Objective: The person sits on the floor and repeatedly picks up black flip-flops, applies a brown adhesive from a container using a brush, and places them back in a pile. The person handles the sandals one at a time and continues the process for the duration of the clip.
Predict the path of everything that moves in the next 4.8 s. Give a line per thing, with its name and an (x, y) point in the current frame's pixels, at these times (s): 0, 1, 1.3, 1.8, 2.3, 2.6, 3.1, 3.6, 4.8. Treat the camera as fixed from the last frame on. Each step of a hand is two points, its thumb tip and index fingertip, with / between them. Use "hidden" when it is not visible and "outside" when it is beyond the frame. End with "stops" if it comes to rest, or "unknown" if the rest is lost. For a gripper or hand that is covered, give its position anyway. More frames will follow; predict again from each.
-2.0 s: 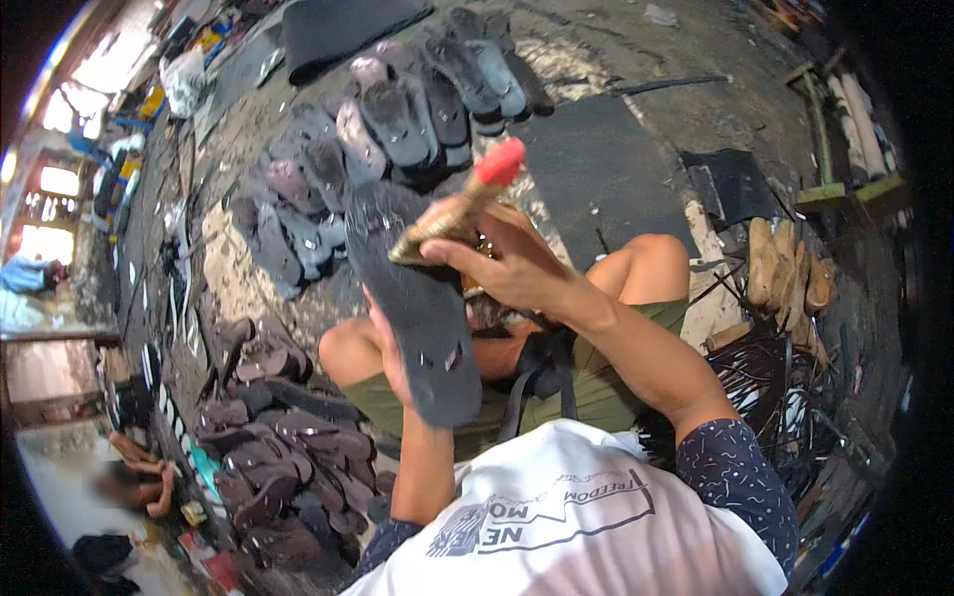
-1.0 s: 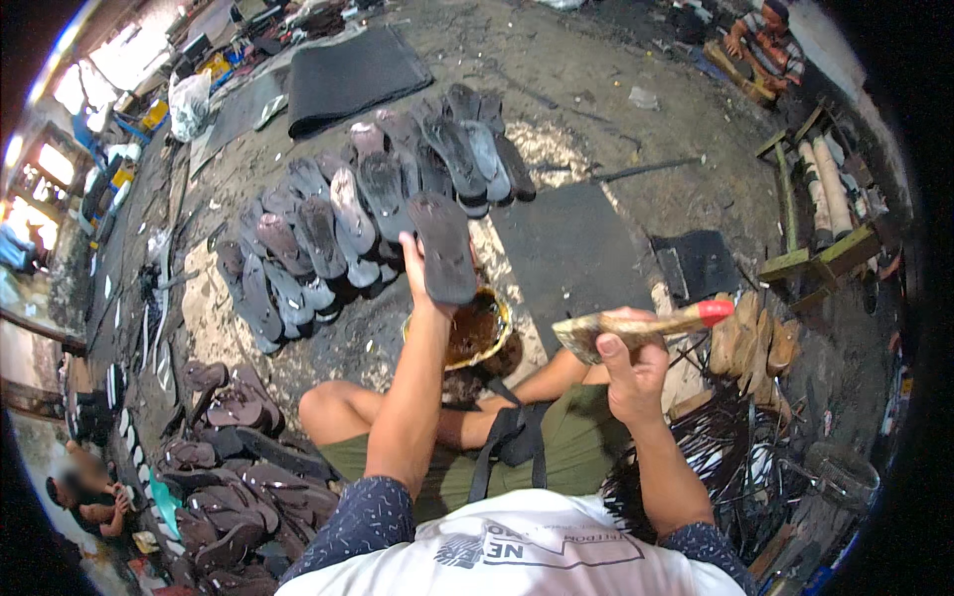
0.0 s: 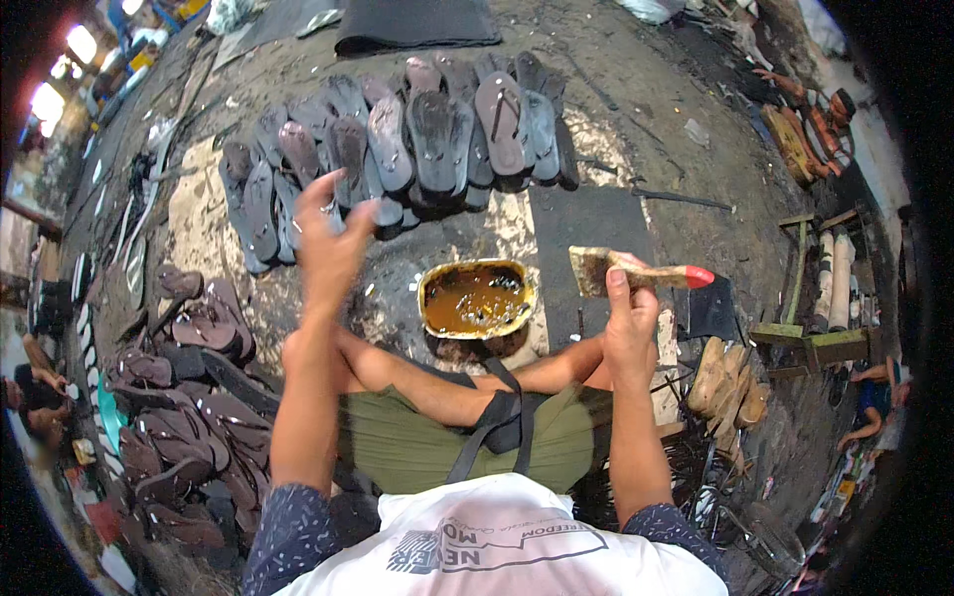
red-tipped glue brush: (638, 274) (669, 296) (670, 288) (555, 242) (545, 284) (637, 248) (503, 228) (493, 226) (664, 340)
black-soled flip-flop: (501, 122) (466, 118) (480, 120) stops
black-soled flip-flop: hidden hidden hidden (229, 411) (303, 381) (308, 363) (433, 370) (415, 355) (379, 81)
left hand: (369, 214)/(331, 186) (470, 165)/(450, 154) (358, 214)/(378, 222) (237, 420)/(210, 408) (339, 431)/(311, 401) (284, 378)/(294, 341) (373, 369)/(391, 325) (343, 357)/(385, 322) (328, 96)/(357, 101)
right hand: (609, 270)/(608, 256) (654, 292)/(651, 282) (662, 283)/(656, 289) (526, 257)/(525, 247) (557, 286)/(558, 271) (610, 236)/(602, 226) (465, 261)/(464, 247) (462, 265)/(457, 245) (639, 336)/(643, 318)

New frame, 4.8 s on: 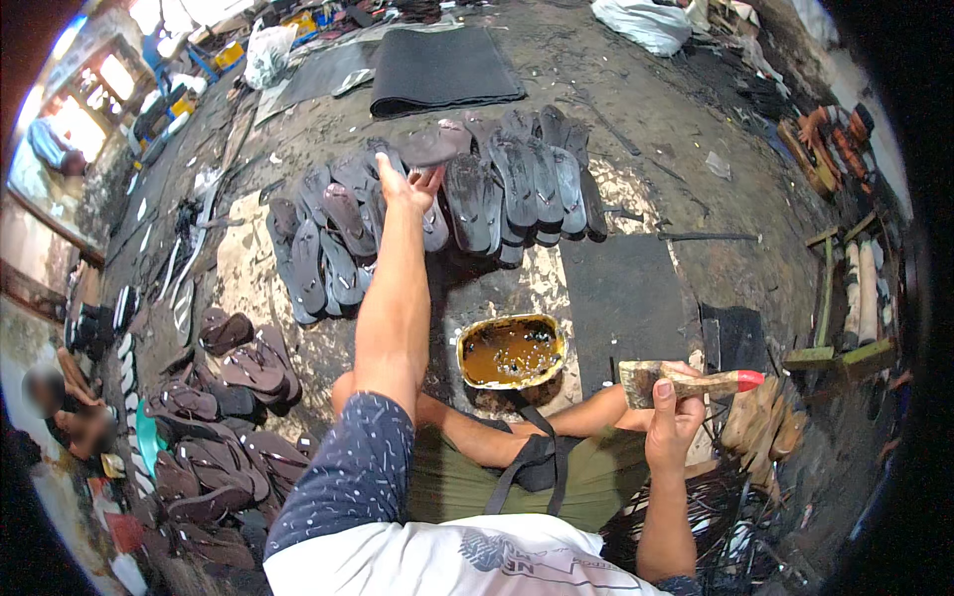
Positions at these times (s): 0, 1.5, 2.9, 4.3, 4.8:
red-tipped glue brush: (686, 384) (649, 316) (517, 398) (599, 319) (564, 315)
black-soled flip-flop: (422, 149) (442, 145) stops
black-soled flip-flop: hidden (361, 387) (471, 333) (308, 261) (308, 261)
black-soled flip-flop: hidden hidden hidden (272, 401) (349, 417)
left hand: (376, 162)/(403, 167) (342, 393)/(337, 361) (439, 338)/(446, 303) (268, 411)/(261, 416) (354, 445)/(327, 420)
right hand: (661, 382)/(667, 365) (621, 325)/(619, 316) (489, 422)/(487, 400) (574, 326)/(572, 318) (542, 345)/(541, 326)

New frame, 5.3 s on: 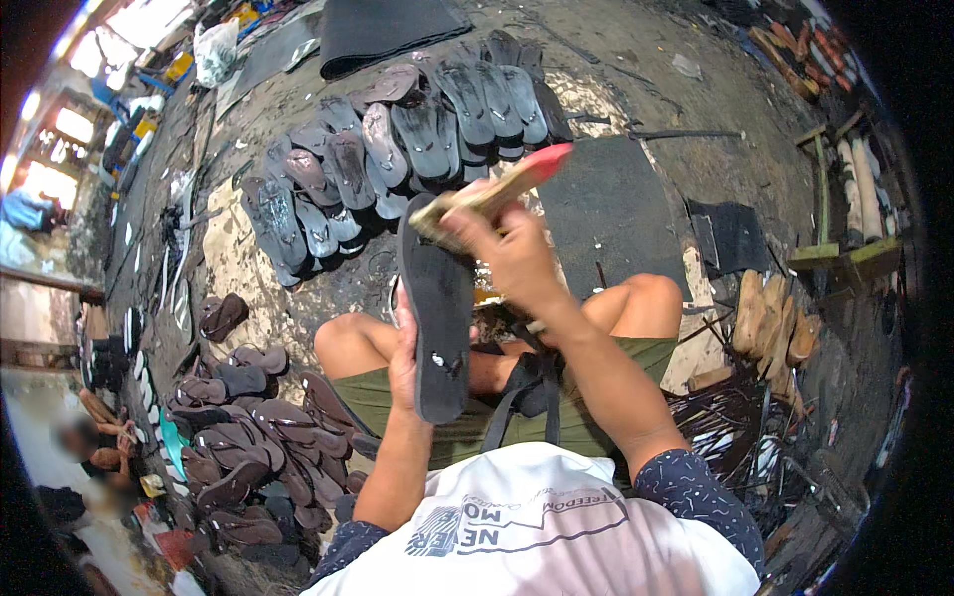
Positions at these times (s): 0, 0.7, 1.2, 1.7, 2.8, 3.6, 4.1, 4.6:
red-tipped glue brush: (489, 194) (509, 167) (468, 319) (504, 242) (644, 179) (539, 218) (548, 236) (485, 198)
black-soled flip-flop: (437, 308) (427, 324) (404, 250) (297, 275) (283, 223) stops
pair of dark brown flip-flops: (224, 316) (224, 316) (224, 316) (224, 316) (220, 324) (325, 413) stops
black-soled flip-flop: hidden hidden hidden hidden hidden (227, 405) (335, 377) (422, 317)
left hand: (395, 319)/(397, 281) (389, 332)/(417, 298) (376, 264)/(372, 229) (264, 294)/(293, 261) (247, 307)/(219, 316) (259, 457)/(220, 440) (368, 422)/(337, 395) (377, 317)/(381, 281)
right hand: (464, 222)/(468, 206) (477, 205)/(474, 193) (438, 353)/(436, 323) (457, 285)/(457, 260) (629, 174)/(638, 192) (525, 237)/(524, 226) (556, 249)/(552, 229) (459, 228)/(462, 211)

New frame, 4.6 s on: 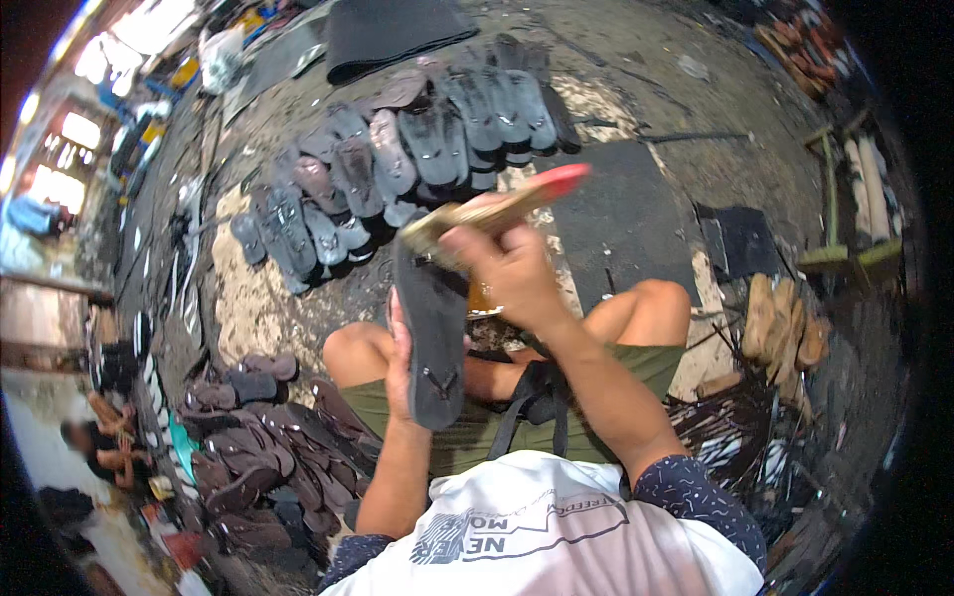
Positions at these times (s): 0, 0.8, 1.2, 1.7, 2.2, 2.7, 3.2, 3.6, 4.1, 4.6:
red-tipped glue brush: (495, 209) (472, 197) (470, 355) (399, 253) (593, 202) (654, 178) (599, 202) (523, 235) (484, 210) (505, 231)
black-soled flip-flop: (432, 328) (442, 332) (384, 277) (355, 305) (260, 313) (268, 274) stops
black-soled flip-flop: hidden hidden hidden hidden hidden hidden (249, 403) (344, 393) (427, 336) (435, 328)
left hand: (387, 326)/(392, 289) (388, 344)/(402, 301) (349, 289)/(347, 251) (331, 322)/(353, 288) (255, 318)/(262, 311) (253, 307)/(244, 310) (257, 417)/(229, 412) (358, 417)/(338, 395) (383, 340)/(391, 303) (392, 347)/(394, 303)
right hand: (469, 239)/(472, 221) (459, 239)/(460, 211) (435, 387)/(430, 359) (377, 298)/(367, 279) (569, 210)/(573, 212) (632, 185)/(650, 209) (570, 216)/(574, 214) (515, 253)/(514, 237) (460, 243)/(459, 234) (475, 235)/(477, 220)

